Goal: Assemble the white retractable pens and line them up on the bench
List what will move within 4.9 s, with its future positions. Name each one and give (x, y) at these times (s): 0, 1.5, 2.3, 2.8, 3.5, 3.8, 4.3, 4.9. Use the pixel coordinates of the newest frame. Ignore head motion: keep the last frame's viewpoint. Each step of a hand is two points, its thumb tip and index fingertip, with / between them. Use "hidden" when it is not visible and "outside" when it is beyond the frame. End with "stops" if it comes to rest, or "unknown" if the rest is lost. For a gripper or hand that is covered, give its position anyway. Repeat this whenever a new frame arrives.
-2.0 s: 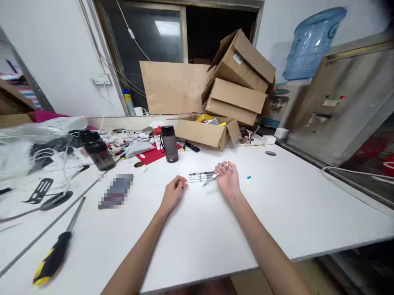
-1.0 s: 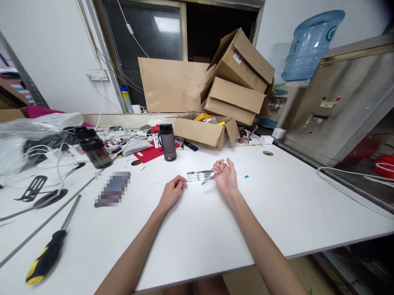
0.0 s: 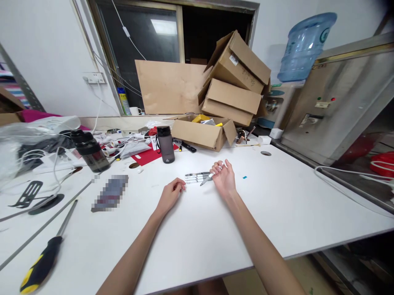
white retractable pen with grey grip: (212, 175) (192, 181) (199, 182) (200, 200) stops
left hand: (181, 183)/(186, 185) (188, 180)/(190, 179) (188, 181)/(187, 183) (190, 201)/(191, 199) (190, 202)/(191, 201) (187, 187)/(190, 192) (184, 183)/(183, 182) (182, 177)/(182, 176)
right hand: (224, 159)/(223, 166) (197, 182)/(194, 180) (212, 177)/(211, 180) (214, 195)/(213, 196) (213, 192)/(212, 194) (217, 182)/(215, 183) (218, 183)/(214, 178) (216, 180)/(216, 174)

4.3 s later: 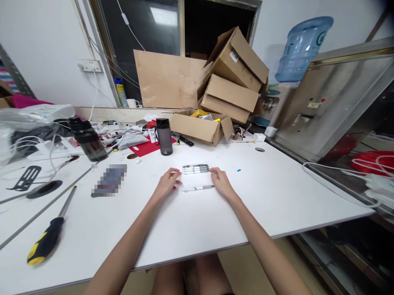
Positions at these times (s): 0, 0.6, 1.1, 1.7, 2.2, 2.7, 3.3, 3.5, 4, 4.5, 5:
left hand: (181, 174)/(181, 174) (180, 168)/(180, 168) (193, 180)/(192, 176) (190, 176)/(192, 175) (190, 177)/(192, 180) (189, 177)/(190, 183) (188, 176)/(189, 186) (189, 177)/(188, 187) (189, 175)/(187, 186) (191, 177)/(192, 177) (191, 178)/(193, 177)
right hand: (213, 176)/(209, 171) (212, 172)/(212, 167) (205, 173)/(206, 174) (205, 173)/(202, 176) (207, 174)/(206, 181) (206, 175)/(205, 182) (205, 175)/(203, 182) (205, 175)/(203, 183) (205, 175)/(201, 177) stops

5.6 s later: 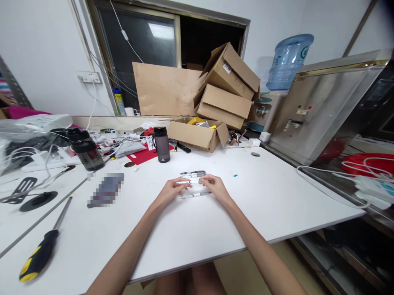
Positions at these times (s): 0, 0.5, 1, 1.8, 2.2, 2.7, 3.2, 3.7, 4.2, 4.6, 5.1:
white retractable pen with grey grip: (192, 181) (192, 180) (192, 181) (190, 180) (187, 180) (188, 179) (190, 181) (189, 180) (184, 178) stops
left hand: (189, 184)/(192, 183) (189, 184)/(191, 183) (189, 183)/(190, 186) (187, 180)/(188, 186) (185, 181)/(186, 183) (185, 181)/(186, 182) (187, 183)/(186, 183) (186, 182)/(186, 181) (181, 178)/(181, 180) (183, 181)/(183, 181) (183, 181)/(183, 181)
right hand: (201, 180)/(199, 182) (201, 181)/(198, 180) (201, 182)/(199, 179) (206, 177)/(203, 175) (212, 174)/(210, 173) (210, 174)/(208, 177) (204, 179)/(203, 184) (206, 175)/(205, 182) (211, 171)/(210, 177) (209, 174)/(209, 174) (208, 174)/(208, 174)

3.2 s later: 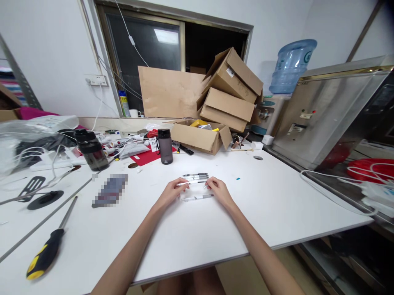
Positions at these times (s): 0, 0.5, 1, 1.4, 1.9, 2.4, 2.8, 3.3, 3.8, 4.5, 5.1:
right hand: (207, 181)/(206, 186) (209, 177)/(208, 184) (214, 174)/(212, 180) (212, 176)/(212, 177) (211, 177)/(211, 176) (214, 174)/(213, 180) (217, 172)/(215, 182) (216, 173)/(215, 182) (213, 175)/(212, 177) (213, 175)/(212, 179) (206, 181)/(205, 183)

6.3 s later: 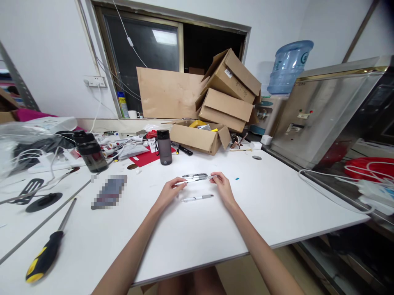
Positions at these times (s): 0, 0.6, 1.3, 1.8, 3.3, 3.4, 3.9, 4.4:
left hand: (186, 183)/(187, 183) (188, 184)/(188, 184) (189, 186)/(191, 186) (189, 185)/(191, 186) (190, 185)/(191, 190) (191, 186)/(192, 189) (186, 179)/(188, 179) (186, 175)/(190, 182)
right hand: (213, 175)/(212, 175) (209, 178)/(206, 178) (205, 181)/(202, 180) (206, 181)/(202, 180) (207, 182)/(203, 180) (207, 183)/(203, 180) (200, 184)/(195, 184) (190, 163)/(186, 172)

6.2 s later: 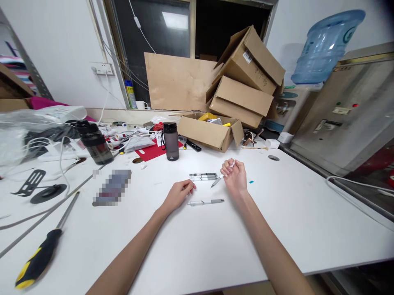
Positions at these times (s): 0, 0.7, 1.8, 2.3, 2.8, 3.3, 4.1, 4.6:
white retractable pen with grey grip: (223, 175) (225, 174) (199, 177) (200, 177) (202, 193) (203, 200) stops
left hand: (193, 184)/(196, 191) (193, 184)/(196, 191) (196, 183)/(198, 176) (194, 178)/(192, 179) (194, 193)/(193, 194) (194, 200)/(192, 201) (187, 179)/(187, 178) (189, 180)/(190, 179)
right hand: (234, 159)/(234, 167) (236, 158)/(235, 166) (206, 175)/(202, 174) (209, 175)/(207, 178) (213, 192)/(211, 193) (213, 198)/(210, 198) (223, 177)/(220, 175) (220, 177)/(217, 176)

